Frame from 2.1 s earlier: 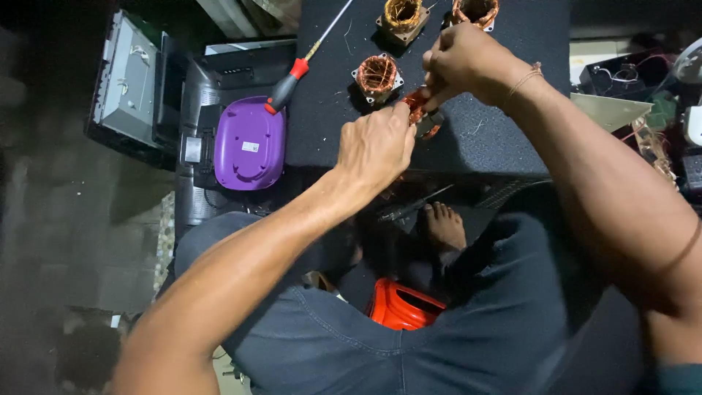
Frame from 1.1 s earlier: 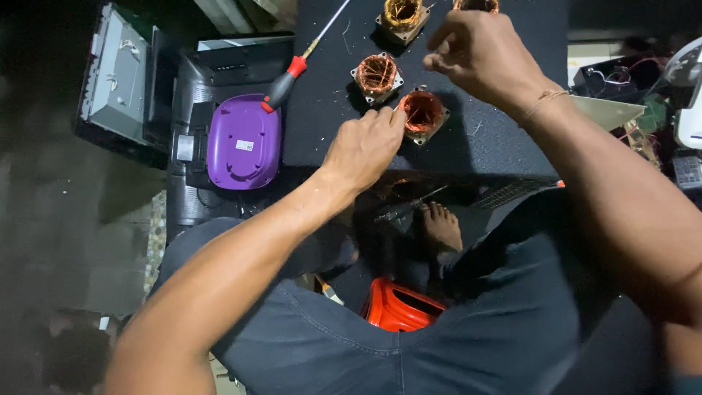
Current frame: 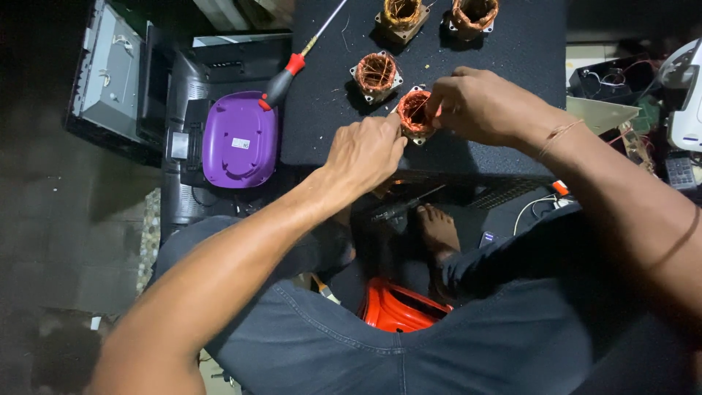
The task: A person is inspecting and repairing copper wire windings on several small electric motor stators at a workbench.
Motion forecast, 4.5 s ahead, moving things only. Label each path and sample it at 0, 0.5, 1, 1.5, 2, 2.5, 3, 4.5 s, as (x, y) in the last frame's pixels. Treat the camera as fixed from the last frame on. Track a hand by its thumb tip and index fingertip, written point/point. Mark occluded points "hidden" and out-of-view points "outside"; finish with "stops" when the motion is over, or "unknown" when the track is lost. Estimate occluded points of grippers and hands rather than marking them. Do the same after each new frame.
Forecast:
steel stator with red-orange copper windings: (417, 114) (422, 114) (425, 115) (426, 115) (449, 90) (464, 89) (446, 90) (449, 91)
left hand: (403, 139)/(390, 133) (414, 129)/(399, 117) (424, 100)/(407, 100) (422, 97)/(420, 108) (436, 86)/(432, 94) (450, 107)/(446, 105) (428, 78)/(430, 79) (436, 85)/(426, 88)
right hand: (438, 119)/(430, 114) (455, 111)/(456, 119) (442, 79)/(449, 77) (417, 117)/(438, 108) (452, 106)/(468, 78) (447, 104)/(469, 76) (451, 107)/(467, 75) (456, 113)/(467, 75)

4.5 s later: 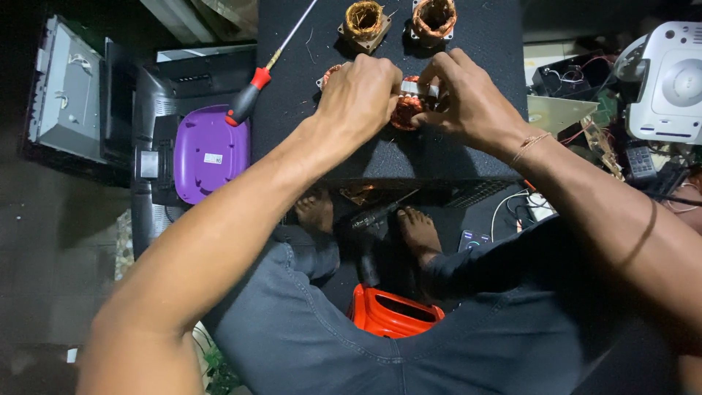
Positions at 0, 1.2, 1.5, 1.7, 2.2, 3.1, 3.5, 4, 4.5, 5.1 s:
left hand: (398, 97)/(388, 100) (379, 86)/(380, 97) (399, 101)/(397, 97) (394, 90)/(397, 92) (407, 98)/(402, 100) (410, 95)/(401, 100) (407, 90)/(403, 96) (401, 99)/(405, 87) (404, 86)/(392, 71) (403, 81)/(400, 88)
right hand: (419, 123)/(426, 86) (417, 129)/(424, 89) (414, 128)/(426, 89) (417, 129)/(425, 87) (414, 117)/(413, 90) (420, 88)/(430, 93) (470, 80)/(447, 71) (421, 72)/(422, 78) (417, 99)/(425, 87) (418, 106)/(422, 87)

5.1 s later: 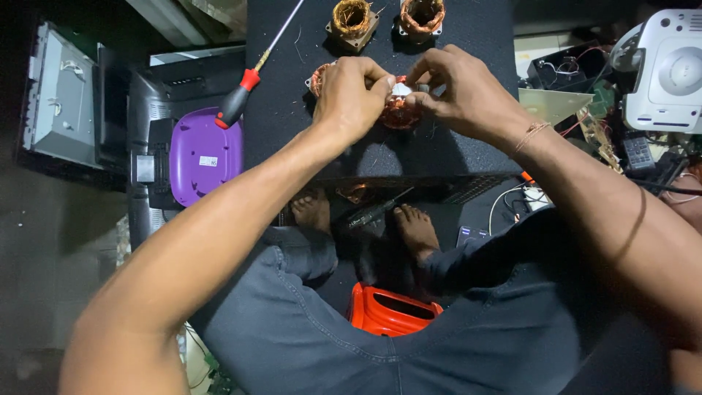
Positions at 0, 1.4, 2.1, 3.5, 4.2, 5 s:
left hand: (393, 79)/(390, 85) (375, 100)/(372, 116) (371, 108)/(384, 98) (401, 106)/(392, 103) (396, 108)/(386, 104) (398, 105)/(382, 101)

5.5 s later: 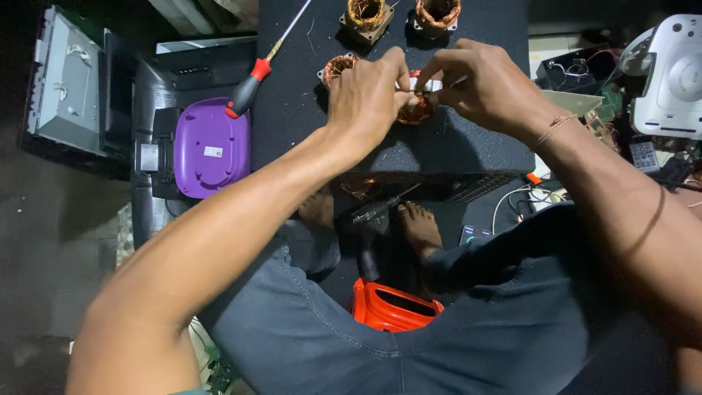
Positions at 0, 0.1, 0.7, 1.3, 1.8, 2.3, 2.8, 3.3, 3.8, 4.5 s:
left hand: (414, 99)/(401, 81) (412, 98)/(404, 78) (407, 85)/(410, 71) (411, 114)/(406, 128) (404, 99)/(401, 120) (412, 105)/(404, 126) (413, 108)/(405, 127) (411, 121)/(399, 130) (416, 102)/(394, 106) (415, 100)/(393, 99)
right hand: (435, 97)/(425, 85) (436, 98)/(427, 85) (429, 92)/(420, 87) (422, 89)/(420, 95) (434, 92)/(428, 88) (434, 96)/(427, 95) (426, 96)/(427, 92) (433, 83)/(440, 83) (443, 77)/(446, 75) (441, 109)/(445, 56)

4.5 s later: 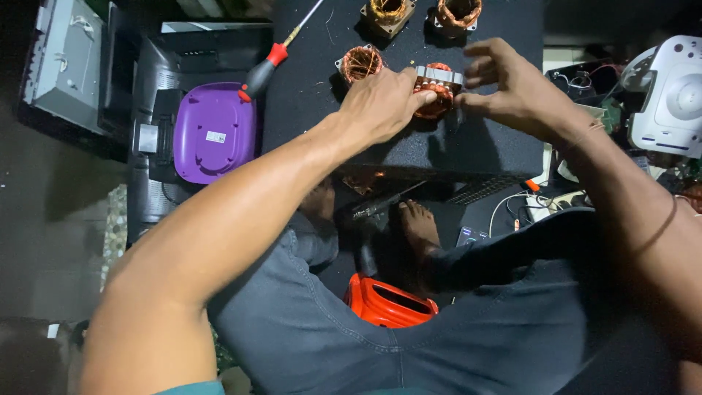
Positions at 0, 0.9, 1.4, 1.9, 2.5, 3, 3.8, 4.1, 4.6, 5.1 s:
steel stator with red-orange copper windings: (435, 88) (471, 18) outside outside outside outside outside outside outside outside
loose bundle of copper wire: hidden (423, 130) (422, 147) (425, 128) (463, 66) (460, 49) (460, 17) (463, 15) (459, 22) (459, 42)
left hand: (433, 95)/(410, 93) (452, 71)/(437, 101) (459, 68)/(441, 96) (427, 75)/(450, 80) (444, 86)/(446, 70) (438, 77)/(451, 41) (433, 50)/(435, 14) (441, 44)/(433, 21) (440, 33)/(442, 14) (417, 40)/(444, 3)
right hand: (460, 105)/(466, 53) (489, 1)/(462, 22) outside outside outside outside outside outside outside outside

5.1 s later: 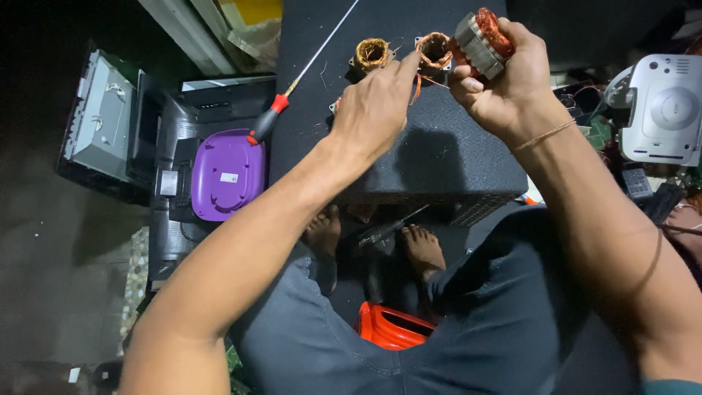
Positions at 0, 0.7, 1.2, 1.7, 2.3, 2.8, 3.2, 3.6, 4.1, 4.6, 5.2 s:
steel stator with red-orange copper windings: (482, 43) (479, 44) (474, 48) (487, 41) (514, 31) (485, 28) (497, 29) (495, 32) (481, 37) (478, 32) (494, 30)
loose bundle of copper wire: (418, 87) (415, 106) (408, 103) (438, 116) (438, 116) (438, 116) (430, 106) (420, 106) (422, 102) (432, 91) (422, 115)
left hand: (392, 84)/(412, 53) (407, 102)/(424, 96) (413, 84)/(407, 86) (314, 39)/(319, 39) (309, 96)/(298, 102) (436, 125)/(461, 86) (428, 124)/(415, 122) (425, 123)/(399, 133) (418, 81)/(394, 103) (418, 55)/(414, 87) (433, 123)/(429, 113)
right hand: (499, 24)/(471, 38) (496, 23)/(463, 39) (487, 26)/(461, 40) (504, 22)/(476, 34) (531, 10)/(483, 30) (499, 5)/(465, 25) (508, 10)/(482, 28) (510, 11)/(470, 27) (495, 14)/(459, 32) (492, 11)/(445, 31) (511, 9)/(467, 25)

